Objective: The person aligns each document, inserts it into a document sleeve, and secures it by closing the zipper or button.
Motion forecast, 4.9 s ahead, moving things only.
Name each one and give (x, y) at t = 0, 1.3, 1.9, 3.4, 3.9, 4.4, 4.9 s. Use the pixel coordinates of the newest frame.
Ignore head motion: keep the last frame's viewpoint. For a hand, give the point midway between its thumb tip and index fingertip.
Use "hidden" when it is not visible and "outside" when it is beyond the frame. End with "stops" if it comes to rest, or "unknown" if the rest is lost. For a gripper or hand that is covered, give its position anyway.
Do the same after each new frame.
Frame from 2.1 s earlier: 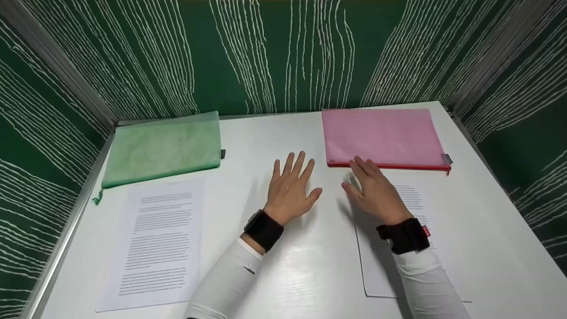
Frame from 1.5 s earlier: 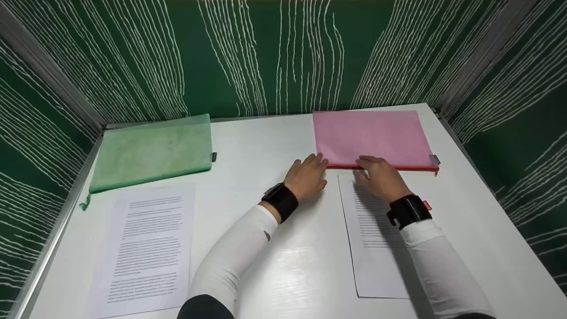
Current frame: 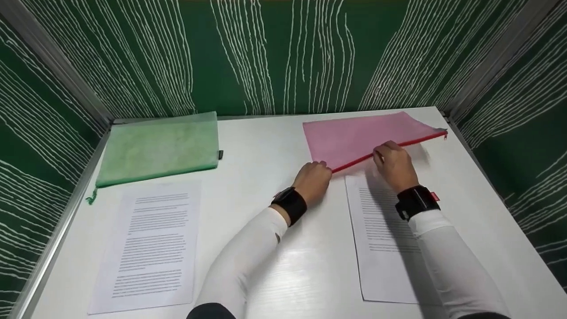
pink mesh document sleeve with red zipper: (365, 140) (285, 163) (298, 208) (294, 218) (291, 223) (290, 228) (292, 231)
left hand: (336, 176) (282, 172) (262, 167) (297, 175) (301, 177) (298, 179) (296, 179)
right hand: (385, 151) (355, 171) (350, 188) (299, 181) (305, 182) stops

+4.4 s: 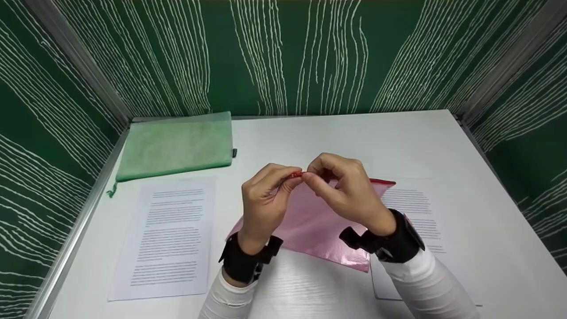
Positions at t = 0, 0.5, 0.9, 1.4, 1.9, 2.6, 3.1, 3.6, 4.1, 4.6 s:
left hand: (314, 174) (313, 174) (313, 175) (313, 176) (306, 174) (298, 170) (297, 170) (289, 169) (285, 167) (281, 166)
right hand: (319, 178) (320, 178) (322, 179) (323, 181) (329, 179) (332, 178) (332, 180) (336, 179) stops

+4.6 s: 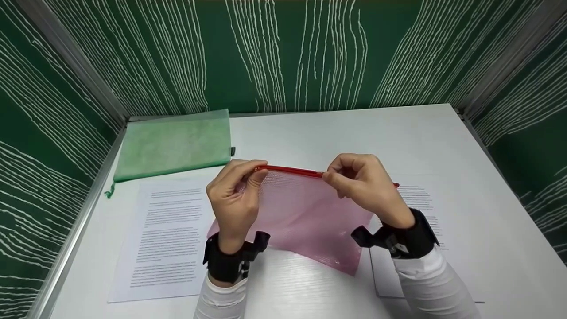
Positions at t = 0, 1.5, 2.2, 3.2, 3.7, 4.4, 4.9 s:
pink mesh document sleeve with red zipper: (299, 214) (292, 210) (291, 209) (289, 208) (288, 206) stops
left hand: (279, 165) (268, 162) (261, 161) (257, 160) (254, 158) (254, 158) (249, 158)
right hand: (339, 178) (350, 178) (354, 178) (359, 176) (362, 174) stops

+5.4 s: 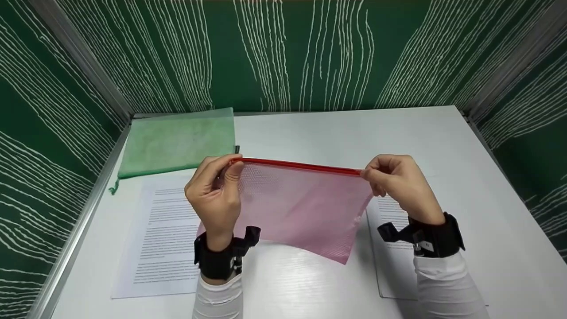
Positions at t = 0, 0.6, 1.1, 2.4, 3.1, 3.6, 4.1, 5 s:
left hand: (254, 156) (249, 155) (243, 156) (240, 154) (233, 154) (230, 154) (231, 154) (247, 156)
right hand: (377, 175) (380, 174) (384, 174) (392, 175) (396, 176) (402, 176) stops

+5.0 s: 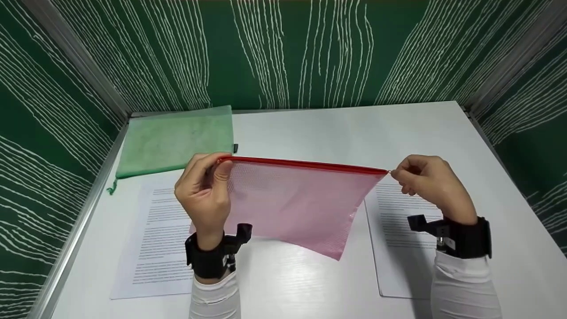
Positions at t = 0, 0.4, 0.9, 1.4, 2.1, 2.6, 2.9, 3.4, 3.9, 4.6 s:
pink mesh document sleeve with red zipper: (286, 202) (285, 203) (289, 206) (292, 214) (305, 176) (321, 156) (325, 161) (314, 179) (309, 184) (307, 182)
left hand: (243, 155) (246, 156) (257, 160) (259, 150) (249, 140) (278, 164) (289, 172) (283, 175) (277, 179) (308, 187)
right hand: (406, 175) (395, 168) (337, 177) (334, 178) (357, 158) (377, 146) (378, 147) (365, 162) (363, 174) (404, 186)

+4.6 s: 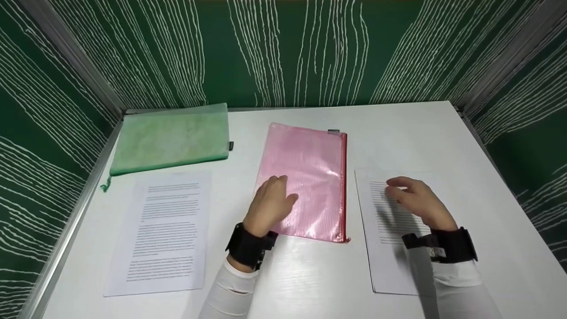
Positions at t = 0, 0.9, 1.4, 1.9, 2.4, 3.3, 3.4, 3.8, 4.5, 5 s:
stapled white printed document: (411, 226) (411, 226) (410, 227) (410, 224) (396, 202) (380, 186) (381, 186) (392, 180) (416, 186) (431, 190)
left hand: (303, 185) (378, 209) (380, 211) (387, 215) (379, 190) (350, 168) (350, 168) (346, 177) (346, 202) (350, 211)
right hand: (397, 184) (447, 200) (459, 201) (450, 196) (438, 177) (416, 183) (417, 182) (430, 178) (463, 182) (483, 182)

